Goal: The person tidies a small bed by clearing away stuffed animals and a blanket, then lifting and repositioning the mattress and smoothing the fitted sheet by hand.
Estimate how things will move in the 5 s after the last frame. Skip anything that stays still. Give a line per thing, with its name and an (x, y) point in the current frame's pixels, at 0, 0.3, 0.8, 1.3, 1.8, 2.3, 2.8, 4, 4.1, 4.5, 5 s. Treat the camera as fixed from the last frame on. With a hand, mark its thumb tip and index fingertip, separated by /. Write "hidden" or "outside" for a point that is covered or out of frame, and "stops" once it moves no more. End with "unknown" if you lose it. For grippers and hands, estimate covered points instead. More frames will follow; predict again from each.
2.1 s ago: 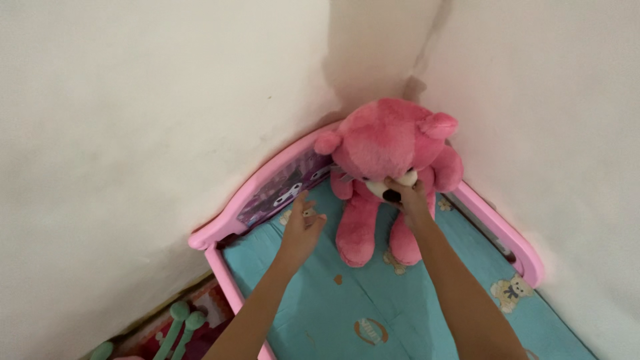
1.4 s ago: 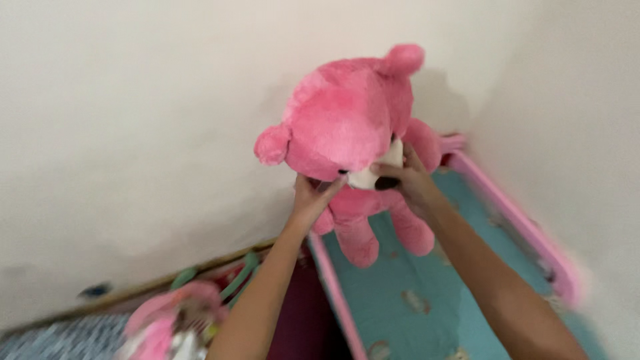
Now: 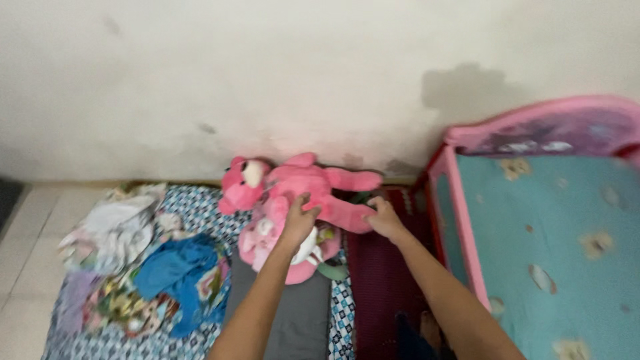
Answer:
mattress with turquoise bear-print sheet: (560, 260) (560, 260) (560, 260) (560, 260) (579, 304) (578, 330) (593, 317) outside outside outside outside
left hand: (317, 210)/(309, 196) (395, 224)/(390, 208) (499, 213)/(490, 206) (500, 188)/(492, 167) (459, 173)/(457, 161) (456, 172)/(451, 173) (480, 151)/(471, 155) outside outside outside outside
right hand: (363, 217)/(370, 203) (430, 232)/(438, 222) (526, 254)/(530, 248) (554, 238)/(557, 237) (504, 216)/(507, 219) (492, 215)/(493, 221) (460, 178)/(474, 182) (605, 240)/outside (631, 232)/outside outside outside

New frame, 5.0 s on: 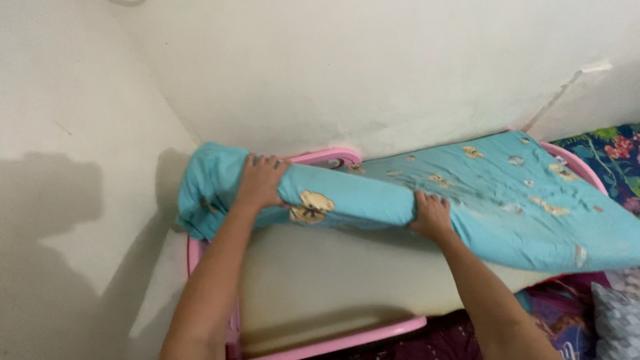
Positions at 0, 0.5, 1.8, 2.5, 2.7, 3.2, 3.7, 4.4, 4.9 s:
mattress with turquoise bear-print sheet: (425, 205) (401, 165) (362, 154) (393, 165) (398, 169) (417, 163) (438, 129) (503, 83) (532, 78)
left hand: (287, 208)/(288, 161) (273, 176)/(262, 125) (350, 138)/(350, 98) (425, 154)/(417, 110) (429, 153)/(417, 112) (427, 138)/(413, 103) (455, 80)/(446, 44) (540, 21)/outside (569, 24)/outside
right hand: (409, 227)/(417, 192) (414, 168)/(408, 142) (504, 148)/(491, 100) (509, 136)/(509, 99) (529, 141)/(513, 98) (540, 110)/(529, 86) (598, 56)/(582, 28) outside outside

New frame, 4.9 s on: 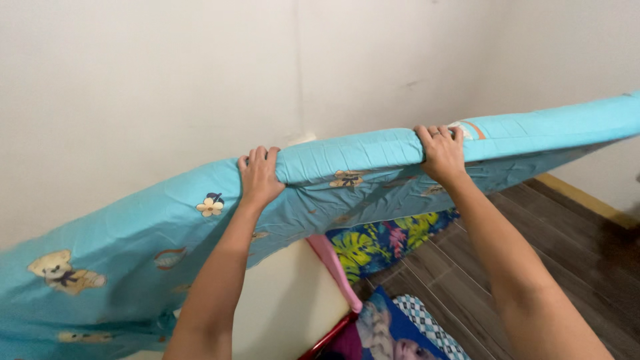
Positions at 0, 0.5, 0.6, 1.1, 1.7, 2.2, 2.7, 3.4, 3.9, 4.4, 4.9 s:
mattress with turquoise bear-print sheet: (315, 200) (346, 203) (349, 198) (359, 182) (369, 167) (376, 167) (380, 178) (398, 177) (411, 195) (385, 206) (368, 225)
left hand: (277, 180)/(278, 151) (334, 171)/(328, 142) (340, 168)/(333, 140) (357, 154)/(349, 121) (367, 129)/(364, 103) (371, 122)/(368, 102) (373, 139)/(374, 118) (394, 165)/(398, 142) (423, 192)/(425, 161) (394, 235)/(382, 197) (377, 301)/(353, 263)
right hand: (423, 155)/(416, 131) (456, 165)/(449, 142) (459, 160)/(454, 139) (466, 146)/(458, 123) (467, 135)/(459, 114) (468, 118)/(464, 104) (461, 134)/(457, 119) (468, 163)/(469, 140) (450, 200)/(436, 165) (454, 240)/(433, 203) (417, 270)/(403, 245)

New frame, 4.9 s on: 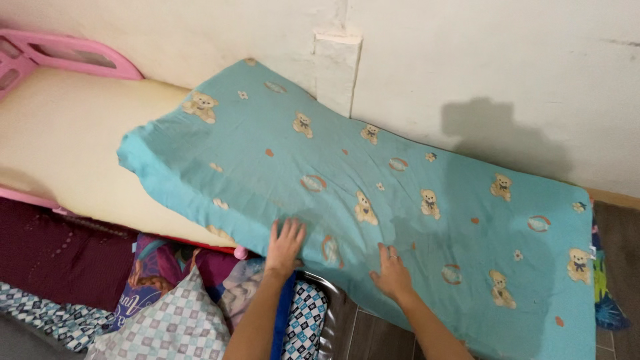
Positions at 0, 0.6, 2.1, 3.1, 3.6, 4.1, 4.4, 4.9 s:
mattress with turquoise bear-print sheet: (375, 200) (335, 158) stops
left hand: (298, 266)/(302, 223) (240, 221)/(227, 205) (126, 190)/(132, 195) (243, 157)/(239, 147) (354, 187)/(358, 177) (444, 251)/(454, 240) (456, 263)/(467, 253) (426, 245)/(435, 234)
right hand: (371, 274)/(381, 244) (312, 244)/(318, 220) (167, 175)/(171, 173) (288, 154)/(291, 155) (404, 199)/(403, 200) (511, 308)/(513, 309) (539, 334)/(551, 338) (501, 312)/(518, 295)

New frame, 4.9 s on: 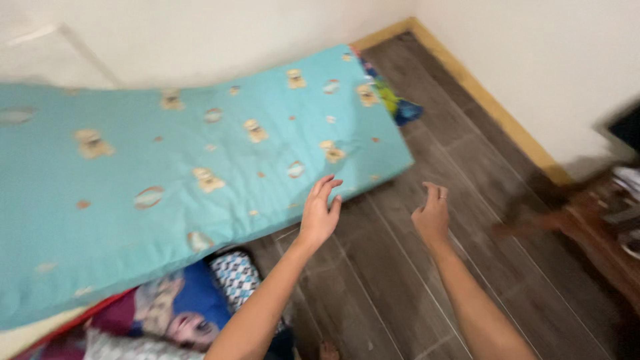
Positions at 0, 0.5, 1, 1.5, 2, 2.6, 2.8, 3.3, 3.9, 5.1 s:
mattress with turquoise bear-print sheet: (195, 165) (195, 165) (195, 165) (102, 134) (83, 125) (70, 55) stops
left hand: (337, 197)/(338, 182) (220, 192)/(214, 179) (38, 212)/(26, 208) outside (2, 253)/(13, 258) (32, 170)/(6, 175) (34, 154)/(18, 160) (34, 162)/(29, 169) (38, 167)/(39, 176) (116, 93)/(84, 88)
right hand: (423, 205)/(426, 184) (280, 180)/(280, 158) (120, 207)/(122, 191) (2, 244)/outside (27, 217)/outside (41, 129)/(24, 109) (46, 153)/(17, 147) (69, 99)/(61, 87) (50, 79)/(45, 62) (122, 81)/(129, 64)

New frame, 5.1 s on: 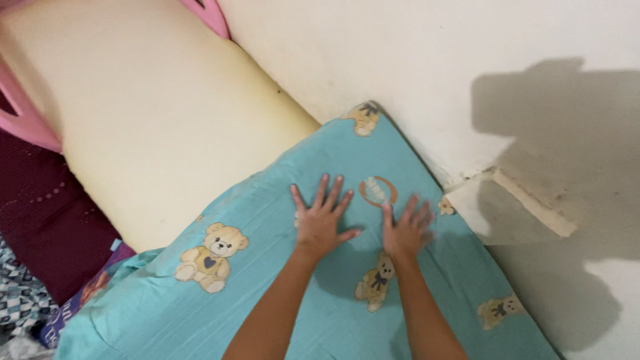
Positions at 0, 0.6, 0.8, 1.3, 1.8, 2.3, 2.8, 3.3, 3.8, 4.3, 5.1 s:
left hand: (360, 234)/(351, 190) (357, 246)/(351, 190) (359, 245)/(350, 191) (357, 236)/(348, 192) (249, 208)/(233, 184) (245, 203)/(232, 179) (239, 206)/(234, 189) (231, 199)/(223, 206) (214, 196)/(217, 185) (201, 198)/(197, 179) (179, 188)/(188, 186)
right hand: (387, 208)/(418, 197) (360, 164)/(373, 140) (409, 191)/(426, 172) (460, 278)/(475, 277) (264, 189)/(282, 161) (430, 286)/(438, 276) (282, 227)/(302, 201) (328, 218)/(348, 197) (325, 224)/(346, 216) (269, 211)/(290, 189) (170, 233)/(193, 202)

